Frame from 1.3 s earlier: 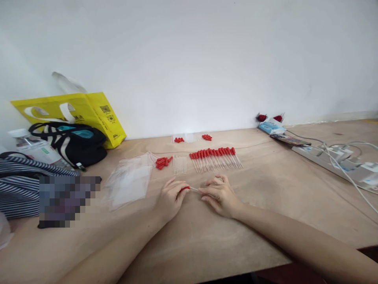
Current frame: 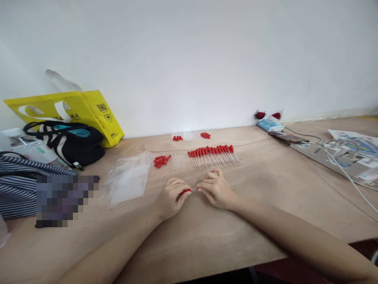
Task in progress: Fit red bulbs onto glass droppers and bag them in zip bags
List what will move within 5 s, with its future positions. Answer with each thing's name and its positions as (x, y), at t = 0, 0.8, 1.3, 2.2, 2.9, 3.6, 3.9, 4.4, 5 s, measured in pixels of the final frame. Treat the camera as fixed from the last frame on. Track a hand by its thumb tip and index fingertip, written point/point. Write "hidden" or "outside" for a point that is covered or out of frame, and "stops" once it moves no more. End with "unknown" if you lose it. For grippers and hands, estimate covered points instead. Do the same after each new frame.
red rubber bulb: (185, 191) (192, 154) stops
glass dropper tube: (196, 189) (194, 163) (192, 164) hidden hidden hidden hidden hidden hidden
red rubber bulb: hidden hidden hidden (156, 162) (163, 176) (173, 195) (183, 188) (188, 183) (185, 189)
glass dropper tube: hidden hidden hidden (183, 162) (197, 181) (198, 187) (198, 186) (197, 183) (195, 189)
left hand: (189, 191)/(191, 193) (178, 184)/(175, 171) (179, 185)/(177, 174) (159, 165)/(157, 164) (178, 191)/(182, 189) (173, 194)/(183, 189) (180, 189)/(186, 188) (186, 186)/(191, 184) (188, 190)/(189, 193)
right hand: (199, 190)/(197, 191) (197, 159)/(197, 157) (192, 160)/(194, 161) (183, 162)/(187, 165) (204, 184)/(208, 183) (201, 188)/(198, 187) (203, 185)/(201, 187) (203, 184)/(203, 186) (200, 191)/(196, 191)

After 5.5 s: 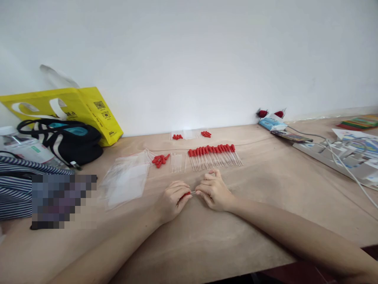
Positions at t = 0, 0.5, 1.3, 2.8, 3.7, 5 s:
red rubber bulb: (188, 194) (183, 189) (187, 154) stops
glass dropper tube: (195, 193) (193, 187) (188, 164) stops
red rubber bulb: hidden hidden hidden (159, 163) (183, 189) (182, 185)
left hand: (191, 195)/(192, 196) (187, 190)/(187, 191) (181, 184)/(181, 180) (160, 164)/(161, 165) (182, 189)/(186, 187) (184, 186)/(187, 188)
right hand: (197, 192)/(196, 194) (198, 190)/(195, 188) (189, 162)/(189, 162) (208, 182)/(213, 181) (205, 184)/(204, 185) (200, 192)/(193, 189)

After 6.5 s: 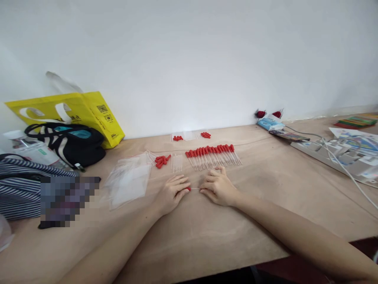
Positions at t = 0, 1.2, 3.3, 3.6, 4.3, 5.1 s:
red rubber bulb: (188, 189) (185, 155) stops
pile of red bulbs: (162, 161) (165, 159) (176, 165) (179, 170) (177, 169) (173, 167)
bunch of glass dropper tubes: (178, 163) (178, 163) (184, 167) (188, 171) (188, 173) (187, 170)
left hand: (187, 190)/(191, 184) (167, 160)/(168, 156) (179, 152)/(184, 158) (181, 157)/(185, 161) (173, 172)/(173, 168) (177, 184)/(176, 186)
right hand: (202, 189)/(202, 190) (185, 164)/(186, 166) (175, 185)/(179, 171) (179, 187)/(181, 174) (188, 184)/(191, 179) (181, 174)/(187, 175)

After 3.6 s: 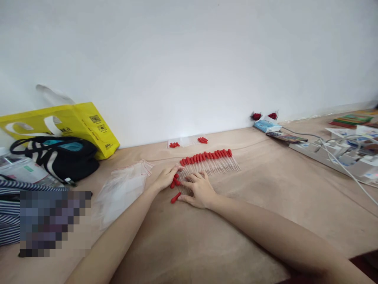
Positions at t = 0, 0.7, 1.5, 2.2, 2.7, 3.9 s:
red rubber bulb: (175, 198) (175, 198) (174, 194) (171, 189) (183, 195) (185, 204)
glass dropper tube: hidden hidden hidden (190, 174) (197, 194) (195, 199)
left hand: (178, 165)/(183, 170) (170, 182)/(170, 177) (174, 196)/(173, 198) (171, 191)/(173, 191) (184, 196)/(188, 193) (188, 201)/(191, 202)
right hand: (177, 199)/(179, 184) (186, 195)/(189, 188) (179, 184)/(185, 184) (191, 176)/(193, 182) (207, 195)/(200, 196) (204, 197)/(198, 200)

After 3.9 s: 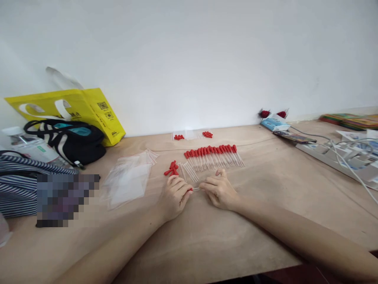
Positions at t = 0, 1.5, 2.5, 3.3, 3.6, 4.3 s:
red rubber bulb: (190, 192) (187, 188) (195, 155) hidden hidden hidden
glass dropper tube: (197, 189) (195, 188) (198, 163) hidden hidden hidden
left hand: (191, 190)/(193, 192) (190, 191)/(191, 191) (176, 178)/(173, 169) (165, 172)/(165, 167) (168, 171)/(174, 167) (167, 169)/(169, 164)
right hand: (206, 188)/(200, 190) (203, 190)/(200, 189) (196, 161)/(198, 164) (173, 187)/(174, 185) (180, 182)/(185, 181) (185, 177)/(188, 179)

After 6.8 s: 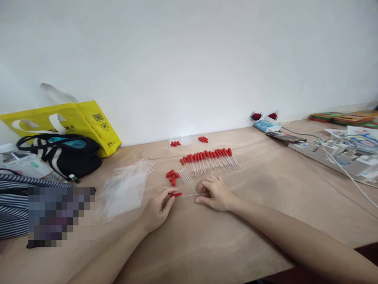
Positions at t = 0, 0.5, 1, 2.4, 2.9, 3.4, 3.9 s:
red rubber bulb: (176, 194) (181, 194) (186, 191) (186, 202) (187, 200) (199, 161) (206, 157)
glass dropper tube: (191, 196) (197, 189) (195, 189) (196, 198) (195, 199) (206, 170) (211, 163)
left hand: (173, 198)/(179, 192) (184, 194)/(186, 195) (187, 192)/(189, 191) (191, 200)/(192, 202) (189, 200)/(189, 203) (176, 186)/(175, 180) (177, 188)/(178, 186)
right hand: (197, 201)/(201, 194) (204, 188)/(205, 188) (205, 191)/(200, 193) (202, 197)/(199, 200) (199, 199)/(199, 200) (208, 173)/(208, 176) (210, 161)/(210, 161)

